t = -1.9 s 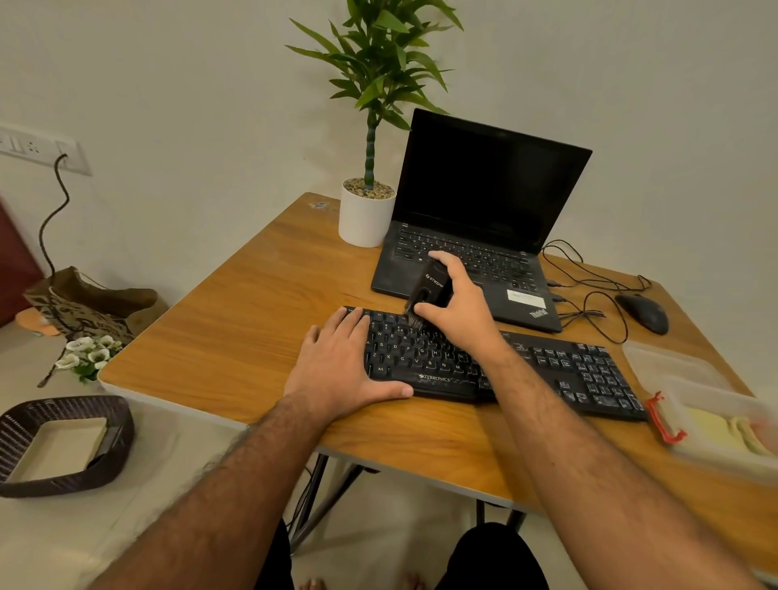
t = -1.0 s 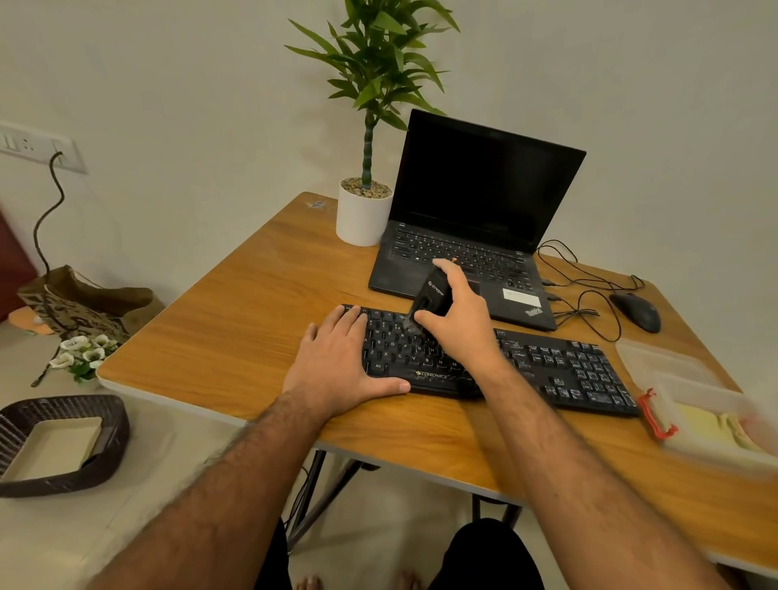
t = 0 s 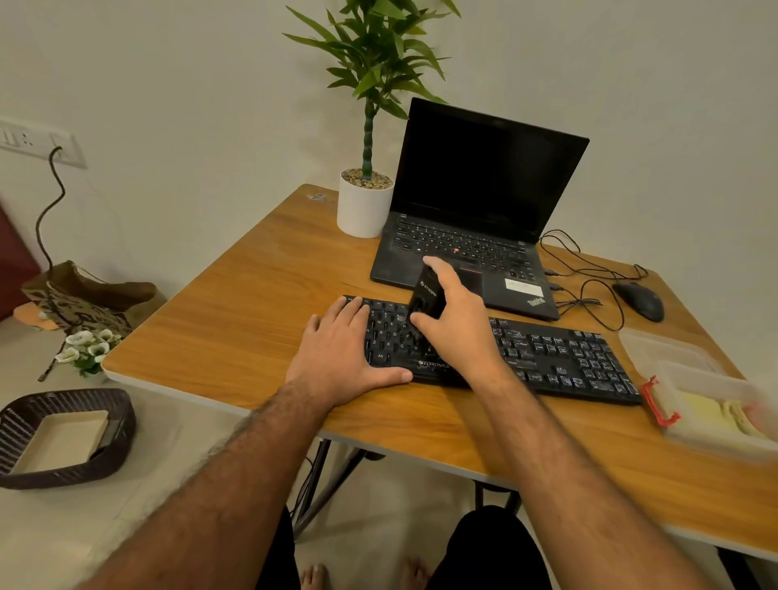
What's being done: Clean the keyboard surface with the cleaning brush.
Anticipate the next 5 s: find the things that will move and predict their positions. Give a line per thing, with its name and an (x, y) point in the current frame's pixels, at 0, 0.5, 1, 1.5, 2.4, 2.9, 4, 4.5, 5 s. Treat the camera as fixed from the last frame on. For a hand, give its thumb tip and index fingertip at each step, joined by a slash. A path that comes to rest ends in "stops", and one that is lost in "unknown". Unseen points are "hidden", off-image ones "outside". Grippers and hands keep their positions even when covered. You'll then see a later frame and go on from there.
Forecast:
black cleaning brush: (425, 298) (425, 313) (425, 331) (417, 333) (470, 327) (438, 331) (433, 300) (434, 286) (425, 287)
left hand: (412, 371)/(365, 300) (411, 372)/(364, 300) (412, 372)/(364, 301) (412, 375)/(365, 302) (411, 373)/(365, 301) (434, 375)/(396, 309) (434, 373)/(402, 314) stops
right hand: (413, 313)/(427, 254) (413, 330)/(423, 268) (416, 347)/(422, 281) (411, 351)/(409, 285) (458, 344)/(467, 278) (428, 347)/(432, 283) (427, 318)/(426, 261) (426, 299)/(424, 244) (418, 303)/(419, 247)

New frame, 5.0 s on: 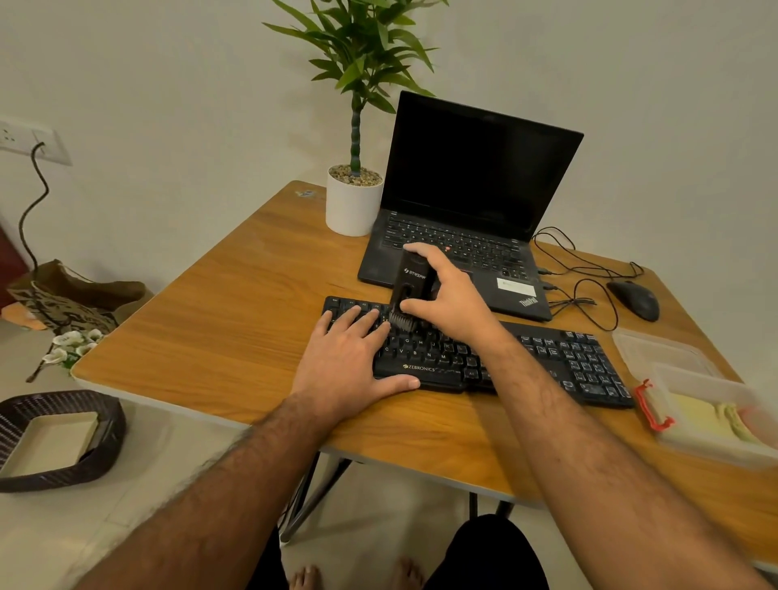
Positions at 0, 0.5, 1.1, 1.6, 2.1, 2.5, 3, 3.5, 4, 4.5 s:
black cleaning brush: (412, 288) (426, 275) (428, 280) (425, 281) (444, 279) (432, 281) (454, 280) (443, 287) (440, 286) (441, 306)
left hand: (420, 377)/(388, 315) (419, 378)/(389, 315) (420, 378)/(390, 315) (421, 378)/(388, 316) (422, 381)/(388, 315) (436, 383)/(402, 317) stops
right hand: (404, 305)/(405, 247) (419, 290)/(420, 236) (420, 294)/(425, 239) (420, 296)/(425, 240) (434, 294)/(442, 238) (425, 295)/(427, 239) (445, 293)/(451, 239) (434, 298)/(447, 243) (430, 297)/(446, 243) (432, 321)/(437, 264)

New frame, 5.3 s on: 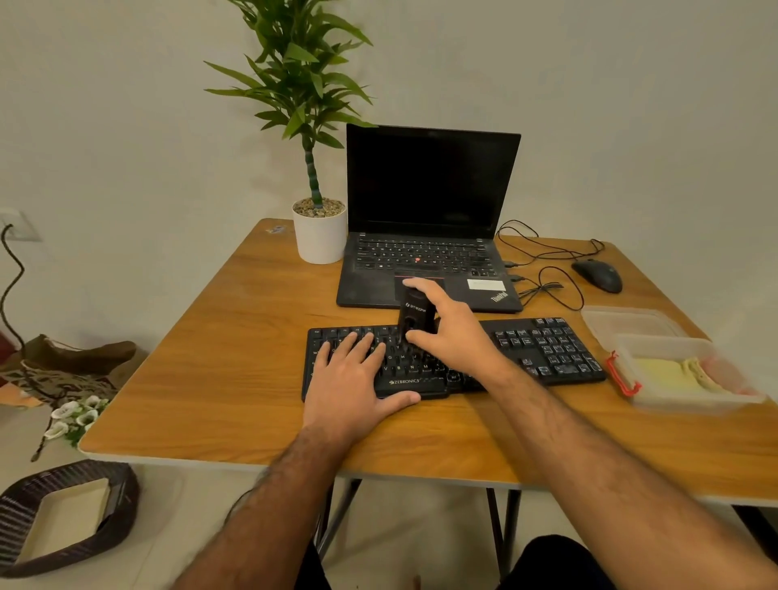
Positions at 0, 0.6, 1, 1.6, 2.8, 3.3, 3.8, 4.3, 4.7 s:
black cleaning brush: (416, 317) (433, 317) (429, 329) (420, 340) (446, 350) (446, 361) (447, 348) stops
left hand: (420, 391)/(382, 336) (420, 391)/(382, 336) (421, 392)/(383, 337) (420, 391)/(382, 337) (421, 396)/(383, 336) (422, 402)/(381, 337) (446, 396)/(408, 340) (440, 389)/(405, 339) (439, 391)/(407, 342)
right hand: (409, 334)/(405, 282) (424, 329)/(421, 276) (420, 344)/(417, 288) (416, 354)/(400, 298) (437, 367)/(429, 307) (443, 375)/(420, 320) (439, 362)/(433, 303) stops

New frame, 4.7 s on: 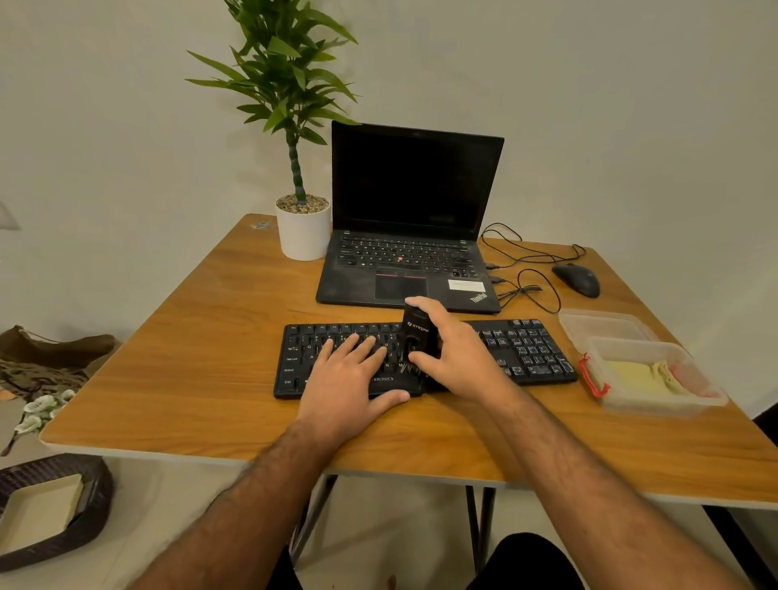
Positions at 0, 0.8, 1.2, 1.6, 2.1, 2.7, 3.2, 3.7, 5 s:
black cleaning brush: (418, 341) (417, 339) (413, 331) (416, 314) (407, 310) (428, 301) (428, 304) (440, 306) (442, 324)
left hand: (411, 388)/(384, 340) (423, 400)/(381, 338) stops
right hand: (410, 354)/(406, 297) (408, 355)/(405, 299) (406, 345)/(401, 292) (408, 326)/(409, 275) (401, 324)/(403, 272) (420, 315)/(425, 264) (422, 318)/(427, 268) (430, 319)/(436, 269) (430, 336)/(440, 282)

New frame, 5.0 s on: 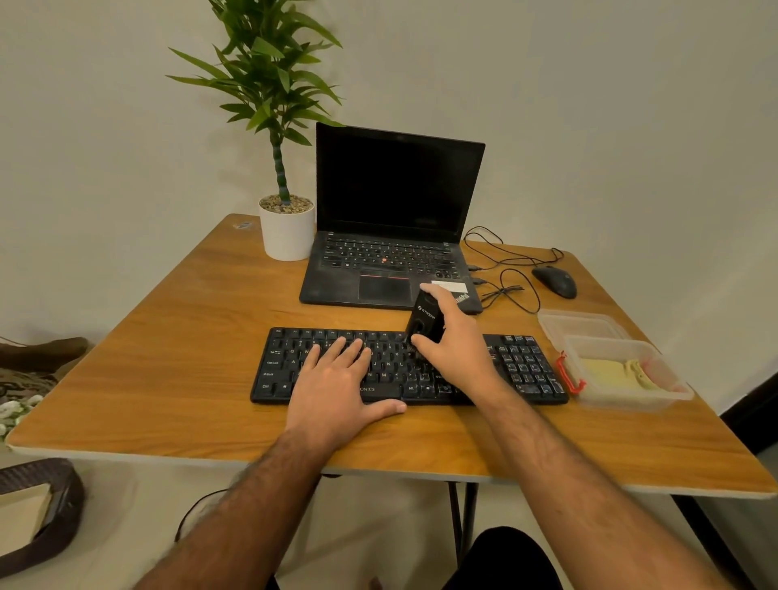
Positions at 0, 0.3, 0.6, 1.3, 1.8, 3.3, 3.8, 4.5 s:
black cleaning brush: (424, 322) (426, 329) (426, 347) (422, 346) (421, 350) (440, 356) (440, 342) (436, 335)
left hand: (408, 400)/(369, 339) (408, 401)/(369, 340) (407, 402)/(369, 341) (407, 403)/(369, 341) (408, 404)/(369, 342) (427, 396)/(395, 344) stops
right hand: (413, 335)/(422, 282) (416, 340)/(423, 287) (416, 360)/(420, 303) (410, 359)/(413, 302) (409, 363)/(413, 303) (431, 369)/(431, 310) (429, 353)/(431, 301) (427, 346)/(430, 295)

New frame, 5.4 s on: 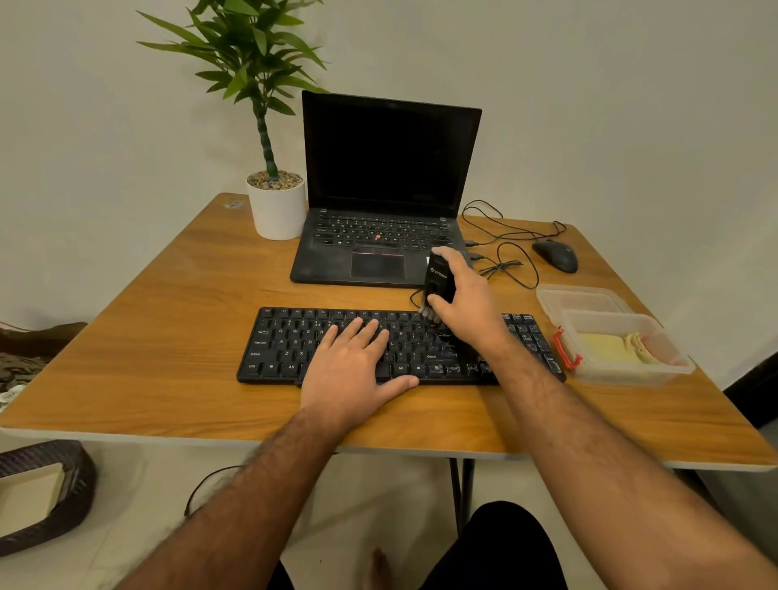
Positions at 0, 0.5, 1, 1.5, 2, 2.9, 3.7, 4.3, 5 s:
black cleaning brush: (438, 285) (431, 287) (437, 286) (447, 282) (447, 290) (455, 293) (458, 319) (449, 312) (437, 320)
left hand: (419, 373)/(386, 320) (423, 375)/(387, 320) (443, 373)/(400, 316) stops
right hand: (430, 296)/(435, 247) (423, 301)/(426, 251) (429, 305)/(429, 248) (437, 298)/(444, 244) (435, 307)/(448, 251) (447, 298)/(454, 245) (449, 323)/(448, 270) (438, 316)/(441, 264) (428, 328)/(427, 276)

